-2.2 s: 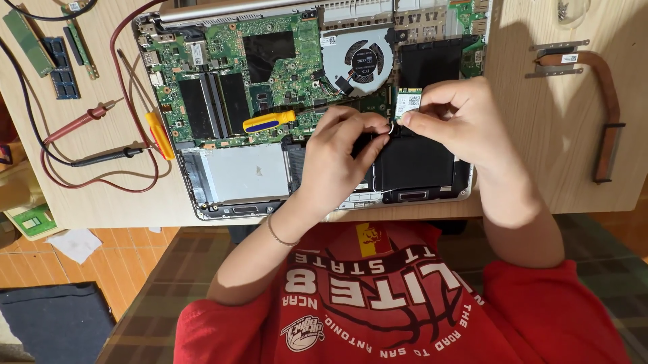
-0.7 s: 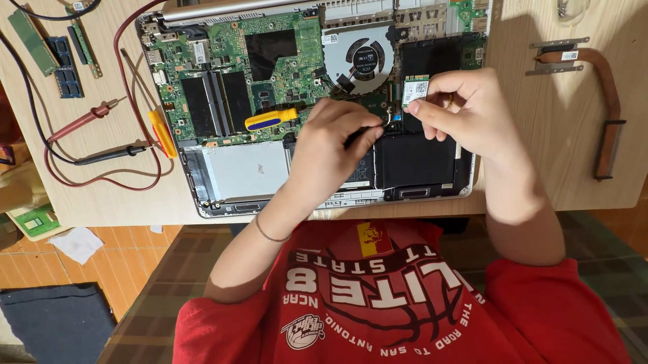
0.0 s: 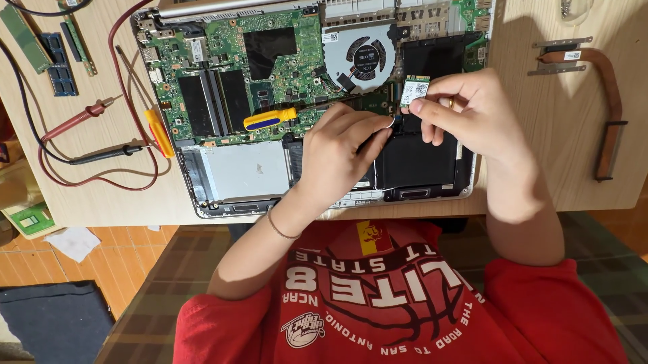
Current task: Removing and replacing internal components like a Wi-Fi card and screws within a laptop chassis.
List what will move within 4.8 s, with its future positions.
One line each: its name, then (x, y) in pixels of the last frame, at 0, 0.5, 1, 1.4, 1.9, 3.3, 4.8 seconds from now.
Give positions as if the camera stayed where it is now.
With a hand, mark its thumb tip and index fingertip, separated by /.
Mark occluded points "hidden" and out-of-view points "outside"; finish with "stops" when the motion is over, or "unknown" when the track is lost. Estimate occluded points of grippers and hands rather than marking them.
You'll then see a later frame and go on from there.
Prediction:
Wi-Fi card with white label: (414, 92) (406, 104) (406, 103) (405, 103) (405, 102) (400, 99) (383, 100)
left hand: (387, 131)/(385, 121) (388, 135)/(386, 127) (388, 131)/(389, 123) (389, 129)/(390, 122) (387, 129)/(391, 120) (377, 106)/(382, 87) (369, 92)/(372, 92)
right hand: (416, 104)/(410, 107) (405, 116)/(412, 123) (403, 116)/(409, 122) (403, 115)/(410, 123) (404, 114)/(410, 123) (401, 115)/(402, 116) (404, 100)/(398, 96)

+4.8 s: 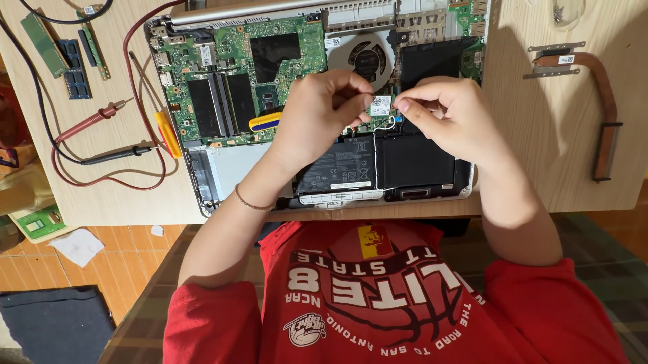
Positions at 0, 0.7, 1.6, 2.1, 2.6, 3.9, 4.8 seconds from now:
yellow and blue screwdriver: (266, 120) (266, 120) (266, 120) (266, 120) hidden (279, 116) (340, 177)
left hand: (367, 97)/(370, 98) (361, 93)/(359, 80) (384, 132)/(386, 113) (387, 129)/(385, 112) (313, 116)/(311, 98) (272, 127)/(274, 112) (338, 161)/(335, 138)

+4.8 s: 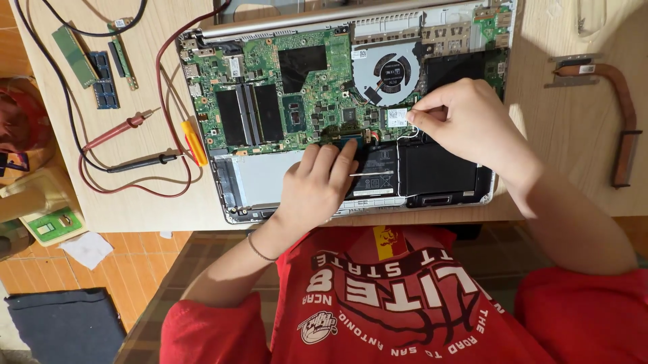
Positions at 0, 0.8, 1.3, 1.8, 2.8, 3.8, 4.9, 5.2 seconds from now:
Wi-Fi card with white label: (397, 117) (399, 114) (399, 113) (397, 111) (397, 110) (403, 104) (316, 95) (316, 95)
yellow and blue screwdriver: (359, 175) (365, 174) (367, 176) (393, 154) (394, 157) (387, 147) (334, 131) (371, 78)
left hand: (352, 162)/(350, 139) (349, 163)/(357, 134) (347, 161)/(356, 133) (363, 147)/(396, 112) (361, 146)/(393, 114) (367, 144)/(398, 111) (304, 160)/(321, 117) (346, 90)/(367, 66)
right hand: (410, 117)/(413, 109) (415, 112)/(435, 121) (409, 112)/(432, 105) (425, 98)/(419, 85) (424, 153)/(412, 115) (421, 151)/(415, 124) (381, 169)/(378, 139) (347, 182)/(351, 163)

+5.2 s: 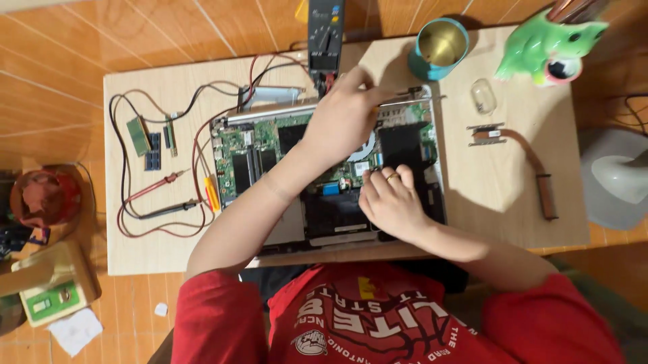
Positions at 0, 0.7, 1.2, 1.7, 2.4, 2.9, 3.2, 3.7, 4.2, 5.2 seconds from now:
yellow and blue screwdriver: (393, 102) hidden hidden (283, 159) (216, 121) (170, 117) (170, 111) stops
teal tin cup with gold interior: (439, 49) (439, 49) (376, 49) (276, 112) (288, 94) (288, 94) (288, 94) (288, 94) (288, 94) (305, 108)
yellow and red screwdriver: (211, 188) (211, 188) (211, 188) (211, 188) (211, 188) (211, 188) (211, 188) (85, 115) (124, 134) (244, 147)
left hand: (370, 110)/(390, 92) (399, 67)/(406, 60) (348, 102)/(362, 79) (258, 155)/(270, 133) (211, 146)/(203, 111) (170, 109)/(155, 95) (192, 118)/(180, 112) (172, 140)/(165, 130) (182, 168)/(159, 139) (270, 147)/(285, 130)
right hand: (364, 190)/(369, 173) (312, 188)/(313, 180) (334, 195)/(330, 176) (384, 149)/(382, 135) (394, 137)/(391, 125) (406, 131)/(404, 119) (406, 132)/(404, 121) stops

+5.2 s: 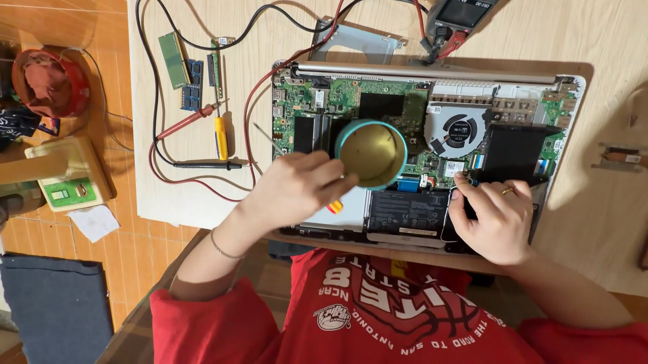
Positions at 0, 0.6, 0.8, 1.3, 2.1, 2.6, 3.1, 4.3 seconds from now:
yellow and red screwdriver: (332, 204) (269, 219) (307, 203) (315, 191) (311, 188) (319, 211) (393, 220) (378, 209)
left hand: (331, 189)/(352, 175) (302, 259)/(289, 188) (338, 191)/(323, 177) (333, 169)/(325, 168) (331, 165)/(325, 167) (304, 194)/(318, 188) (393, 218)/(390, 200) (378, 205)/(371, 197)
right hand: (458, 191)/(457, 178) (456, 191)/(454, 177) (457, 191)/(455, 177) (456, 191)/(454, 177) (453, 193)/(452, 176) (453, 198)/(455, 178) (452, 201)/(455, 174) (449, 205)/(453, 182)

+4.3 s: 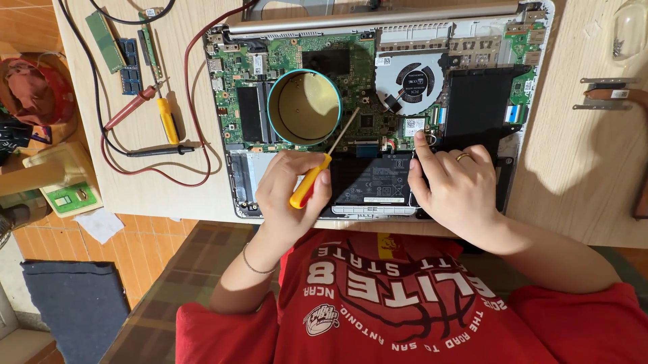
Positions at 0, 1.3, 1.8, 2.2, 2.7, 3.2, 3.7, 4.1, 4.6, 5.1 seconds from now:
yellow and red screwdriver: (317, 173) (361, 162) (361, 162) (362, 164) (362, 164) (355, 172) stops
left hand: (327, 169)/(316, 161) (367, 160)/(364, 150) (367, 160)/(365, 151) (370, 161)/(366, 151) (369, 161)/(364, 153) (363, 173)/(359, 163) (361, 167)/(356, 158) (367, 170)/(359, 164) stops
right hand: (417, 162)/(418, 135) (413, 163)/(416, 132) (414, 163)/(415, 131) (422, 160)/(422, 137) (425, 152)/(428, 129) (430, 151)/(427, 131) (432, 138)/(429, 131) (423, 128)/(432, 132) (429, 122)/(439, 127) (420, 133)/(429, 126)

